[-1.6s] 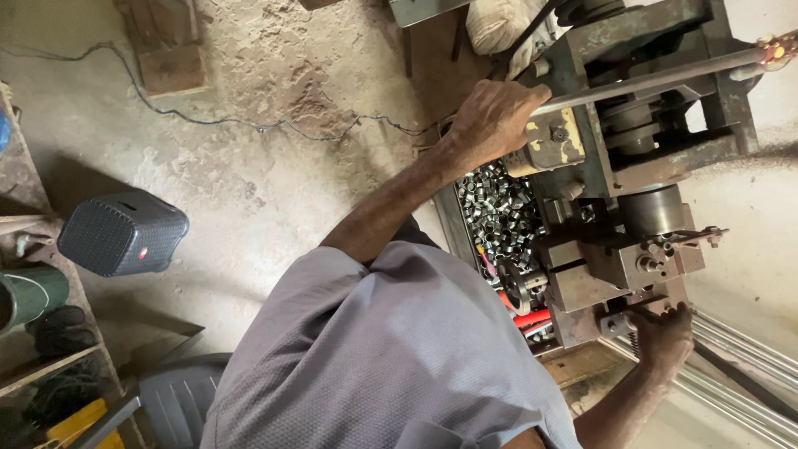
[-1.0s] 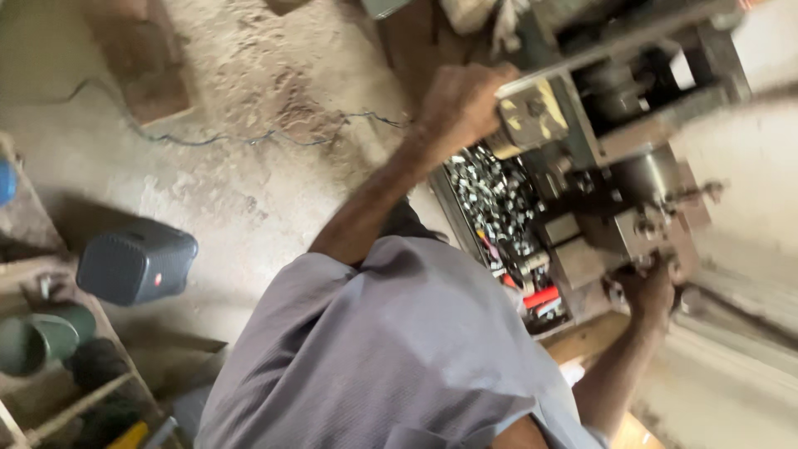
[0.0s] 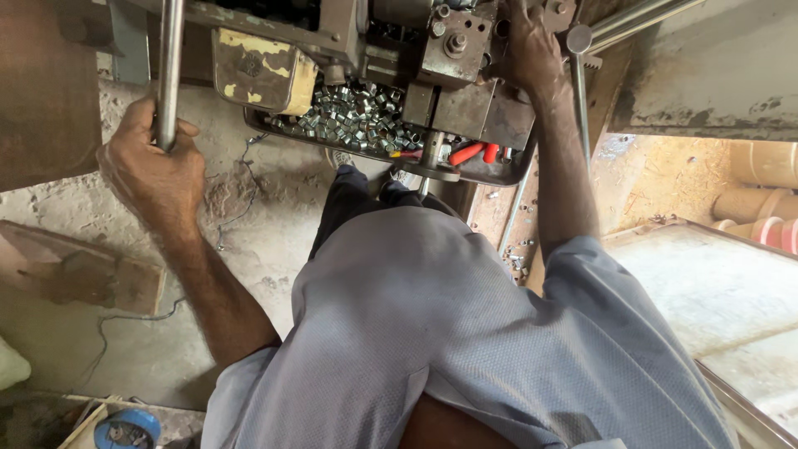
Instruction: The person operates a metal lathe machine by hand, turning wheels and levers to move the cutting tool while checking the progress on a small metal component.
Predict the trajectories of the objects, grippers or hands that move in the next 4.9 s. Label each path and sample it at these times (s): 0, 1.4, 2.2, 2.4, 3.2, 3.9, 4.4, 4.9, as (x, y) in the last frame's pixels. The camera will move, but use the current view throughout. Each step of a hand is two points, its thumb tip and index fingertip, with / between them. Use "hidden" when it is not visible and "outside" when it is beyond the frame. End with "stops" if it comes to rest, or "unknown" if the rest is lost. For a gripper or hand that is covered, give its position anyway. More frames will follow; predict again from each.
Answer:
long shiny steel lever: (171, 56) (160, 74) (160, 85) (159, 79) (206, 13) (350, 24) stops
dark feed lever with round hub: (581, 118) (581, 118) (581, 118) (581, 118) (577, 104) (590, 106) (621, 135) (653, 176)
steel tool post block on slide: (454, 47) (454, 47) (454, 47) (454, 47) (466, 63) (525, 30) stops
left hand: (164, 131)/(168, 103) (158, 141)/(161, 124) (154, 137)/(162, 130) (154, 134)/(158, 128) (213, 134)/(197, 111) (57, 163)/outside outside (345, 182)/(337, 195)
right hand: (480, 82)/outside outside outside (498, 3)/outside (555, 100)/(568, 109) (565, 97)/(592, 125) (600, 82)/(620, 109) (618, 116)/(670, 105)

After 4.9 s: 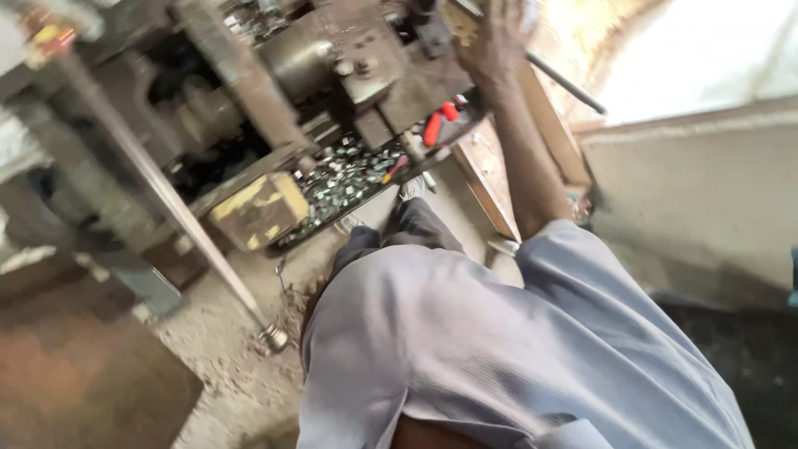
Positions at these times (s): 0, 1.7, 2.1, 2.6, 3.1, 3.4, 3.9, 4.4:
long shiny steel lever: (168, 200) (168, 200) (168, 200) (168, 200) (168, 200) (168, 200) (168, 200) (124, 168)
dark feed lever with round hub: (530, 59) hidden (394, 93) (456, 33) (433, 13) (450, 3) outside (428, 31)
left hand: (311, 285)/(315, 298) outside (505, 184)/(491, 138) (116, 396)/outside outside outside (58, 362)/(72, 288) (205, 293)/(187, 297)
right hand: (457, 41)/outside (375, 89)/(379, 75) (345, 90)/(355, 82) (437, 44)/(461, 46) (438, 22)/(443, 27) (441, 14)/(451, 21) (456, 9)/(467, 23) (436, 16)/(445, 28)

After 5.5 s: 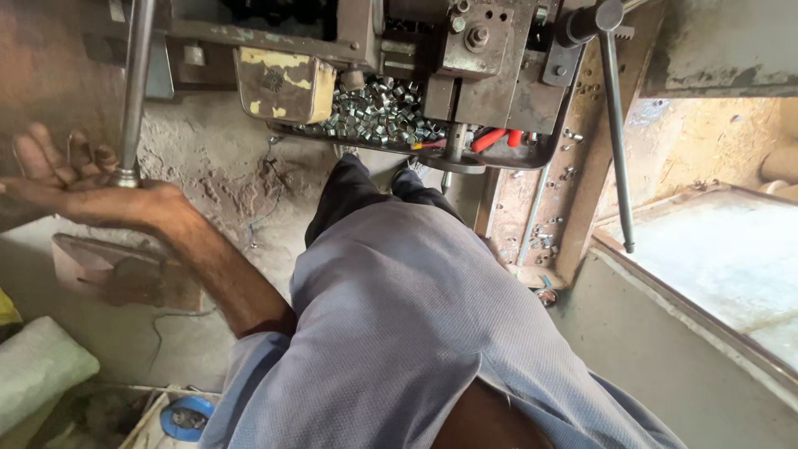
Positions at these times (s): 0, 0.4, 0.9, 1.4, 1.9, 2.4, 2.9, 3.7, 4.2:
long shiny steel lever: (140, 62) (174, 37) outside outside outside outside outside outside outside
metal handwheel: (451, 162) (464, 174) (470, 175) (465, 177) (454, 170) stops
steel tool post block on slide: (476, 40) (496, 61) (515, 71) (504, 76) (479, 65) (483, 80) stops
left hand: (23, 198)/(15, 147) (47, 201)/(55, 161) (92, 161)/(69, 136) (64, 139)/(34, 118) outside outside outside outside outside
right hand: (475, 228)/(477, 218) (451, 191)/(451, 181) (453, 171)/(458, 159) (440, 166)/(452, 165) (429, 157)/(433, 146) (437, 162)/(439, 147) (418, 164)/(424, 164) (462, 190)/(455, 191) (475, 194)/(464, 201)

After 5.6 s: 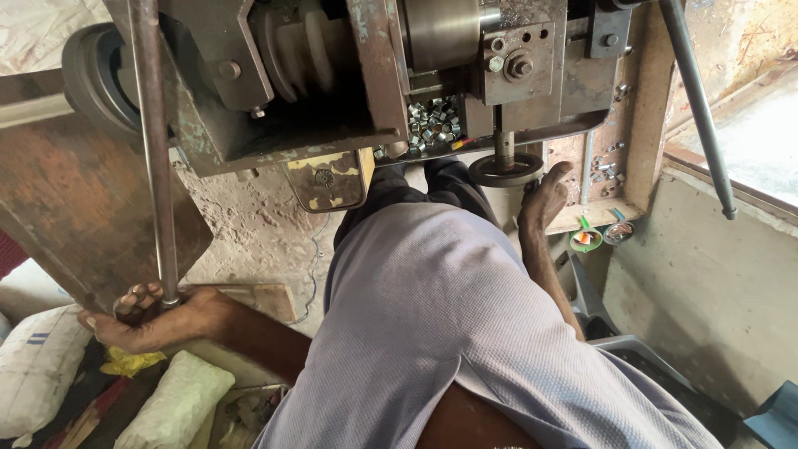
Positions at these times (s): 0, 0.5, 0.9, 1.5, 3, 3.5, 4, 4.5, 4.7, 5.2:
long shiny steel lever: (155, 125) (145, 130) (162, 138) (178, 139) (154, 131) (154, 132) (153, 133) (167, 138) (159, 137) (152, 136)
left hand: (97, 333)/(84, 305) (91, 334)/(78, 309) (92, 328)/(104, 303) (172, 304)/(127, 312) (93, 331)/(79, 307) (97, 331)/(96, 302) (97, 334)/(91, 303) (117, 331)/(92, 303) (95, 335)/(81, 304) (89, 340)/(77, 309)
right hand: (571, 166)/(536, 195) (543, 170)/(514, 194) (522, 181)/(511, 184) (516, 171)/(532, 160) (566, 165)/(530, 193) (552, 167)/(525, 195) (517, 193)/(509, 201) (485, 180)/(491, 172) (496, 192)/(496, 184) (529, 172)/(506, 189)

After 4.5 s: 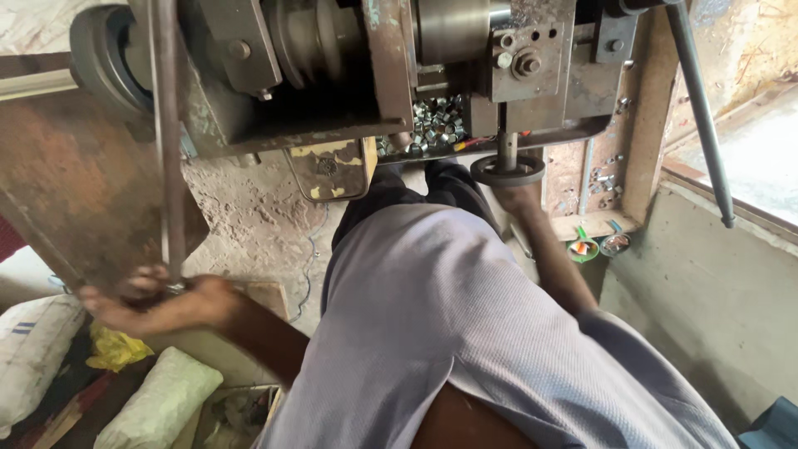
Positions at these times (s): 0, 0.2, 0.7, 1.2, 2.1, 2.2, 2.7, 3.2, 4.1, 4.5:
long shiny steel lever: (168, 118) (159, 118) (153, 117) (150, 116) (153, 118) (158, 119) (154, 118) (151, 119) (150, 123) (159, 123)
left hand: (110, 314)/(84, 284) (86, 317)/(72, 286) (81, 322)/(69, 291) (92, 330)/(67, 295) (105, 327)/(83, 289) (132, 323)/(98, 297) (85, 316)/(74, 282) (85, 321)/(66, 288) (91, 324)/(69, 288) (119, 337)/(93, 293)
right hand: (486, 177)/(492, 170) (497, 189)/(497, 182) (531, 169)/(507, 187) (562, 164)/(528, 195) (480, 187)/(473, 187) (488, 175)/(481, 170) (510, 185)/(501, 188) (556, 163)/(523, 174) (501, 175)/(496, 182) (487, 179)/(484, 178)

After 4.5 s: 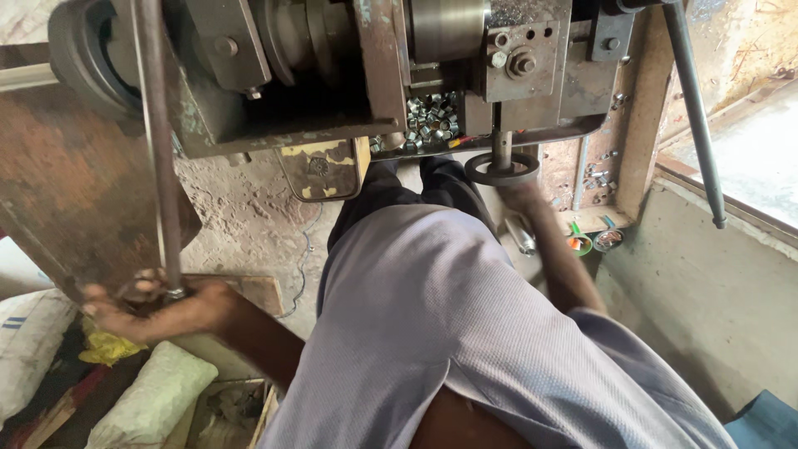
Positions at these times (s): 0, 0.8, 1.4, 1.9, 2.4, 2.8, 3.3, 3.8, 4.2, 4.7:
left hand: (118, 334)/(92, 290) (78, 320)/(62, 289) (84, 320)/(66, 290) (83, 316)/(69, 282) (149, 297)/(102, 302) (83, 316)/(67, 286) (76, 318)/(65, 289) (81, 318)/(71, 286) (88, 321)/(78, 287) (153, 290)/(104, 308)
right hand: (489, 176)/(486, 175) (520, 171)/(501, 177) (565, 161)/(533, 192) (489, 171)/(487, 179) (502, 170)/(494, 167) (515, 183)/(506, 181) (557, 164)/(525, 175) (565, 163)/(533, 194) (483, 173)/(483, 179) (499, 173)/(490, 167)

